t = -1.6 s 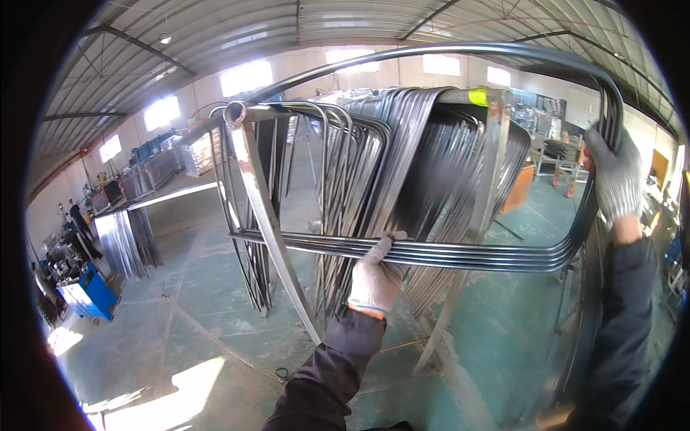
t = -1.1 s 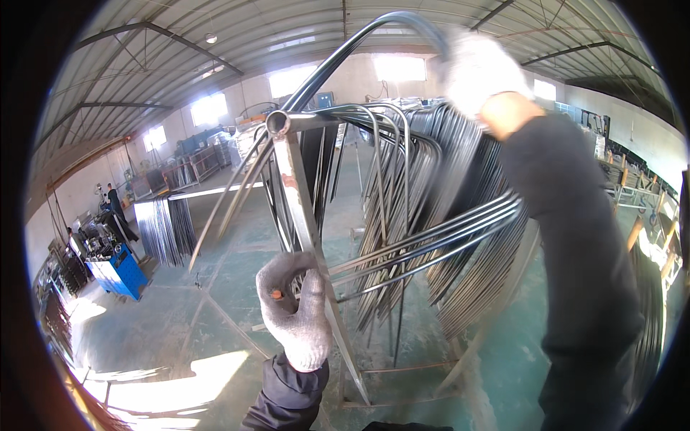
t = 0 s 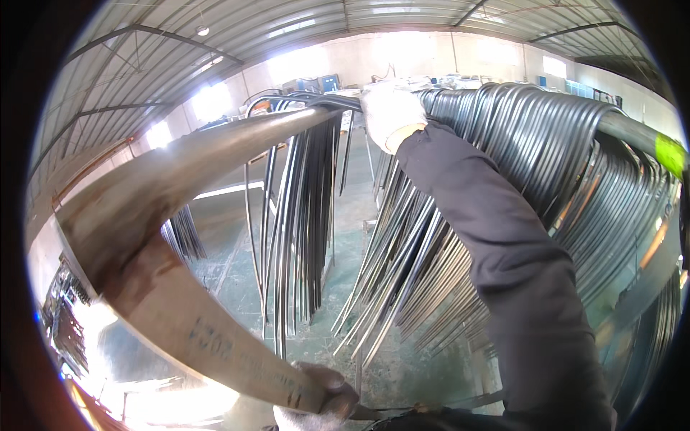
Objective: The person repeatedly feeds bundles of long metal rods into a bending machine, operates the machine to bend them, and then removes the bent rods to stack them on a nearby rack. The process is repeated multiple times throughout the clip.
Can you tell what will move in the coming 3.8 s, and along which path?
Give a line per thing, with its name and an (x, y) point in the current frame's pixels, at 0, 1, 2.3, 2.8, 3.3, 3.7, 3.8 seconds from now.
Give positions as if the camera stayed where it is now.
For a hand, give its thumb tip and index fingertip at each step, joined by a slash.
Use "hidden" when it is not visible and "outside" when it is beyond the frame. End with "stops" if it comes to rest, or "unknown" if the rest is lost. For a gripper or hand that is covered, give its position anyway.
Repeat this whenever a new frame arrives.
right hand: (370, 111)/(372, 106) (362, 201)/(375, 179) unknown

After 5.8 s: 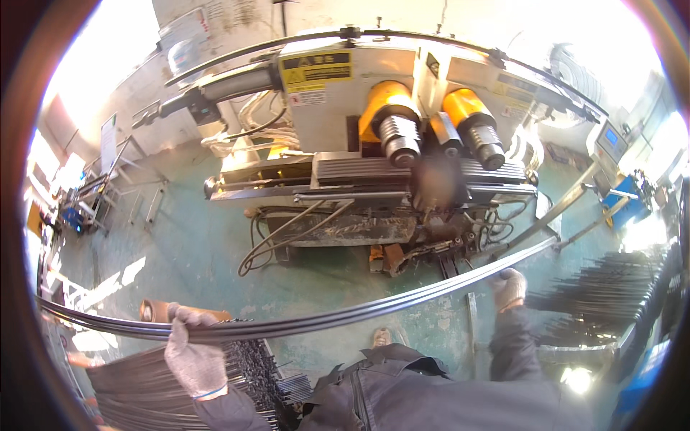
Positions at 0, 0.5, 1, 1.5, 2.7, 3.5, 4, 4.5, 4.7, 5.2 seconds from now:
bundle of long metal rods: (367, 310) (421, 222) (427, 182) (429, 193) (440, 190) (435, 164) (441, 195) (440, 175) stops
left hand: (177, 322)/(175, 307) (177, 214)/(182, 205) (231, 173)/(241, 177) (257, 173)/(268, 172) (272, 186)/(281, 187) (159, 192)/(165, 190) (152, 199)/(158, 194) (193, 257)/(195, 257) (260, 259)/(259, 246) (274, 214)/(273, 208)
right hand: (504, 269)/(502, 259) (491, 215)/(486, 217) (472, 177)/(462, 170) (439, 194)/(439, 191) (455, 227)/(452, 231) (416, 296)/(416, 302) (408, 306)/(408, 315) (407, 286)/(409, 294) (426, 284)/(430, 289) (421, 260)/(423, 267)

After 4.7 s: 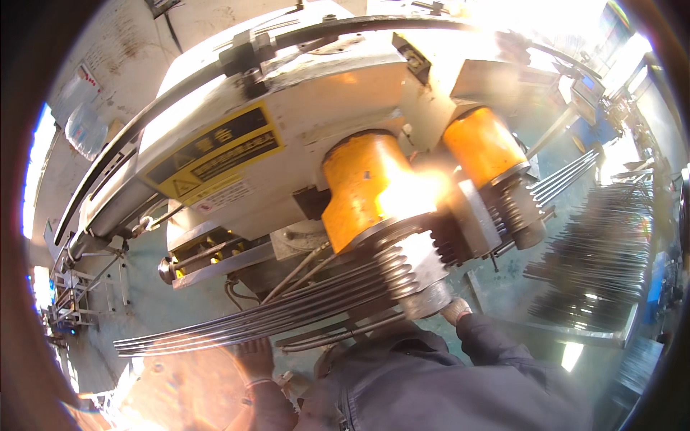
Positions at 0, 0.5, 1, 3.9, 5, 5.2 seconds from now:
bundle of long metal rods: (464, 248) (464, 248) (456, 226) (425, 210) (499, 269) (500, 270)
left hand: (260, 347)/(252, 334) (257, 326)/(251, 315) (236, 306)/(225, 294) (546, 44)/(459, 52) (466, 78)/outside (494, 81)/outside
right hand: (436, 306)/(440, 306) (434, 309)/(436, 308) (475, 230)/(457, 219) (440, 199)/(437, 183) (447, 221)/(444, 213) (449, 221)/(445, 212)

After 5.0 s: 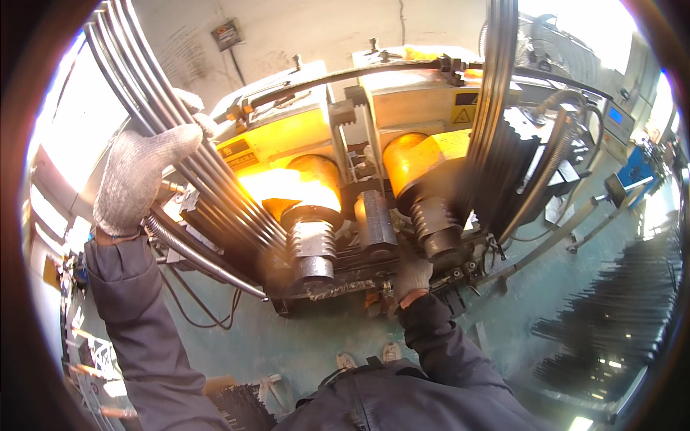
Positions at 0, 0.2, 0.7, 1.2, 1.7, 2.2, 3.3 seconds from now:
bundle of long metal rods: (377, 264) (377, 264) (376, 265) (392, 355) outside hidden hidden
left hand: (188, 131)/(196, 104) (192, 129)/(198, 108) (193, 140)/(200, 116) (165, 368)/(145, 340) unknown
right hand: (395, 240)/(397, 234) (397, 240)/(398, 234) (399, 254)/(397, 230) (425, 288)/(430, 271) (291, 387)/(287, 378) unknown

